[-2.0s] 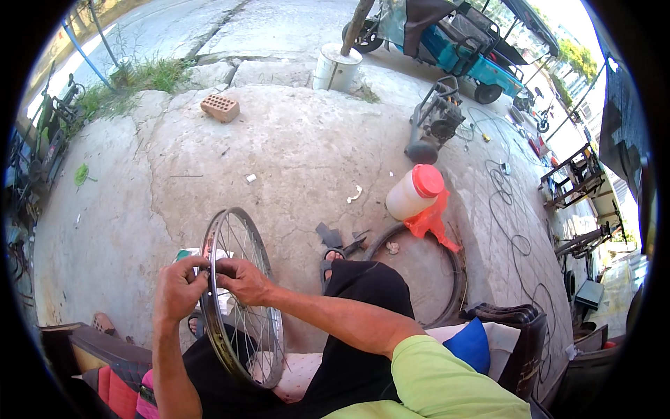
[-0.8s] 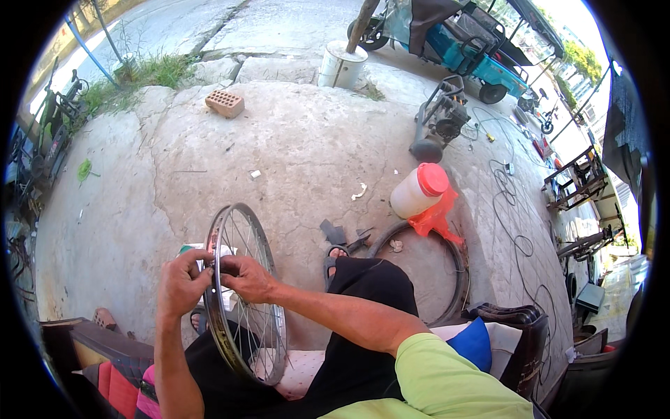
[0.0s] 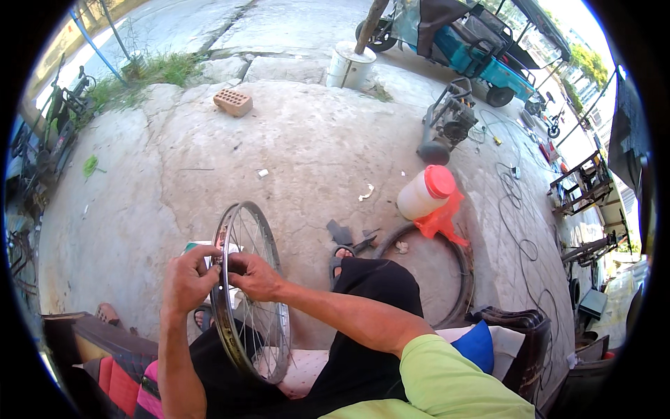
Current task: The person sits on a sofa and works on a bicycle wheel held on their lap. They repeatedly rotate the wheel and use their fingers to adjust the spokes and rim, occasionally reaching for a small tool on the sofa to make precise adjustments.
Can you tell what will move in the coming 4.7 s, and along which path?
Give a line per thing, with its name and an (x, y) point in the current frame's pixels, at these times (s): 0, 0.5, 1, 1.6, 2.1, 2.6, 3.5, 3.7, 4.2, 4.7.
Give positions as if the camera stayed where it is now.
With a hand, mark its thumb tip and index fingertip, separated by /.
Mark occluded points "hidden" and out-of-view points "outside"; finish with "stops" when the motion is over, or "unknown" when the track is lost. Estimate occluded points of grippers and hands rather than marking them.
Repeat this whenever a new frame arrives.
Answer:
metal spoked bicycle wheel: (251, 294) (243, 297) (232, 300) (236, 297) (246, 294) (243, 276) (230, 284) stops
left hand: (215, 267)/(215, 260) (219, 268)/(220, 262) (187, 244)/(193, 247) (204, 241)/(207, 252) (222, 246)/(227, 256) (222, 252)/(229, 267) (204, 242)/(208, 257) stops
right hand: (224, 277)/(213, 268) (231, 266)/(228, 262) (227, 285)/(224, 286) (238, 265)/(232, 267) (235, 247)/(236, 241) (237, 256)/(234, 250) (219, 279)/(221, 269) (218, 278)/(219, 269) stops

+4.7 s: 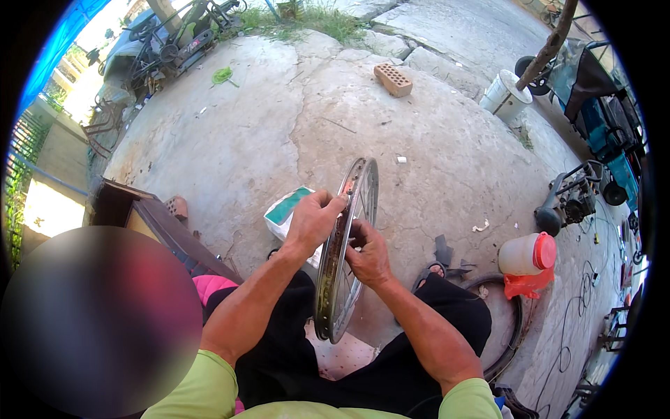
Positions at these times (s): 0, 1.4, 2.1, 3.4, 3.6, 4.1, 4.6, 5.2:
left hand: (341, 196)/(336, 213) (344, 199)/(336, 216) (344, 200)/(337, 216) (346, 199)/(338, 215) (347, 200)/(339, 217) (348, 201)/(341, 217) (332, 190)/(331, 209) (349, 239)/(352, 229)

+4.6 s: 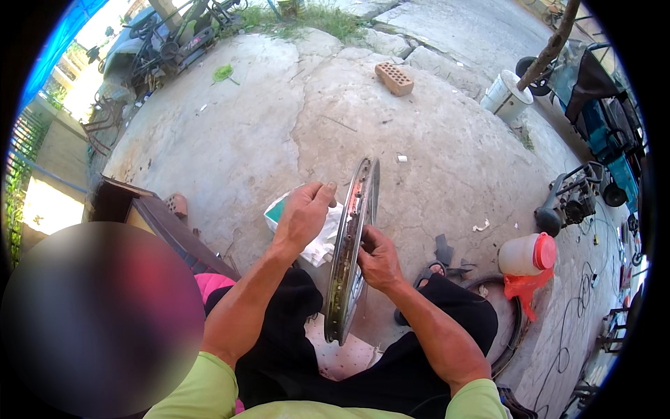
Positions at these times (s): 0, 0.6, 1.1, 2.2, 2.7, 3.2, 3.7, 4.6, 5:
left hand: (335, 188)/(333, 208) (352, 238)/(355, 227) (351, 239)/(353, 228) (353, 238)/(356, 229) (354, 240)/(356, 229) (353, 235)/(353, 228) (328, 189)/(333, 201) (357, 204)/(358, 220) (356, 204)/(356, 220)
right hand: (348, 241)/(346, 235) (351, 240)/(349, 232) (351, 239)/(349, 231) (353, 239)/(350, 230) (353, 240)/(349, 231) (351, 241)/(348, 234) (349, 243)/(346, 238) (362, 228)/(362, 223) (362, 229)/(358, 222)

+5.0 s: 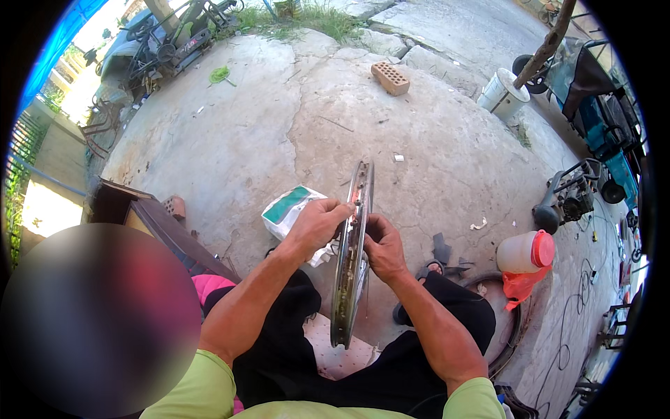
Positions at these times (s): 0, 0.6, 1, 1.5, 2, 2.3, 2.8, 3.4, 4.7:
left hand: (351, 203)/(351, 219) (350, 204)/(350, 220) (350, 220)/(350, 214) (350, 227)/(352, 216) (350, 230)/(352, 219) stops
right hand: (357, 229)/(353, 222) (362, 225)/(353, 225) (362, 223)/(354, 224) (353, 232)/(348, 227) (353, 235)/(349, 230) (352, 235)/(348, 229) (352, 237)/(346, 230) (351, 237)/(345, 230) (351, 244)/(346, 232)

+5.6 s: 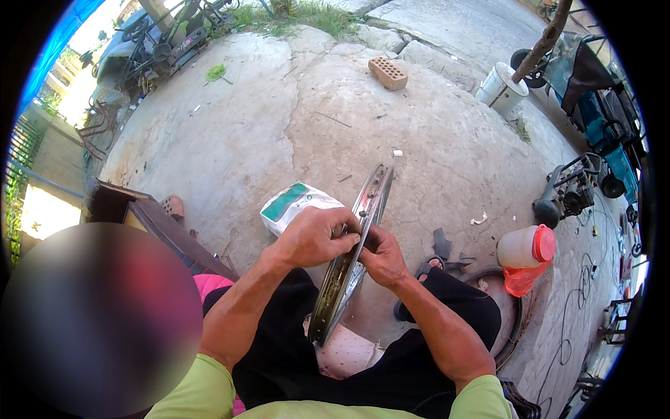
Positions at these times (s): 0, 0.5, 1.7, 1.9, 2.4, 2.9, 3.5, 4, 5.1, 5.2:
left hand: (350, 236)/(353, 230) (329, 188)/(330, 198) (360, 213)/(348, 229) (363, 217)/(349, 232) (362, 218)/(348, 234) (359, 219)/(347, 233) (358, 217)/(344, 232) (359, 215)/(344, 232) (343, 200)/(348, 213) (346, 206)/(351, 208)
right hand: (348, 245)/(345, 235) (347, 247)/(343, 238) (361, 218)/(362, 215) (362, 221)/(364, 217) (361, 221)/(360, 215) (360, 220)/(360, 214) (358, 221)/(360, 212) (358, 222)/(359, 218) (355, 223)/(352, 220) (353, 223)/(350, 220)

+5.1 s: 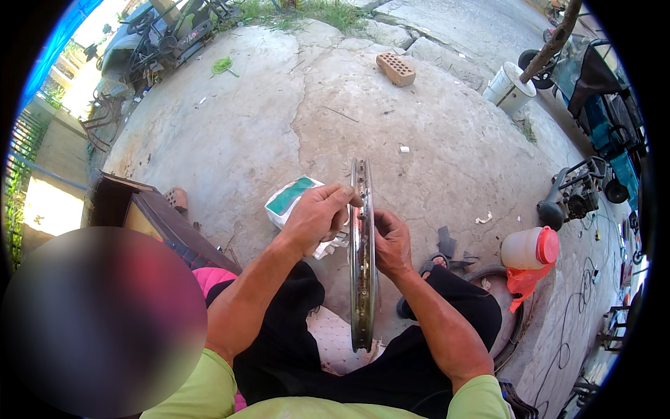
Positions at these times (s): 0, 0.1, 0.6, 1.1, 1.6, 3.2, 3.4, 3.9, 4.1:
left hand: (352, 195)/(356, 209) (355, 201)/(359, 204) (353, 224)/(352, 217) stops
right hand: (362, 219)/(359, 215) (361, 219)/(358, 216) (356, 227)/(353, 222) stops

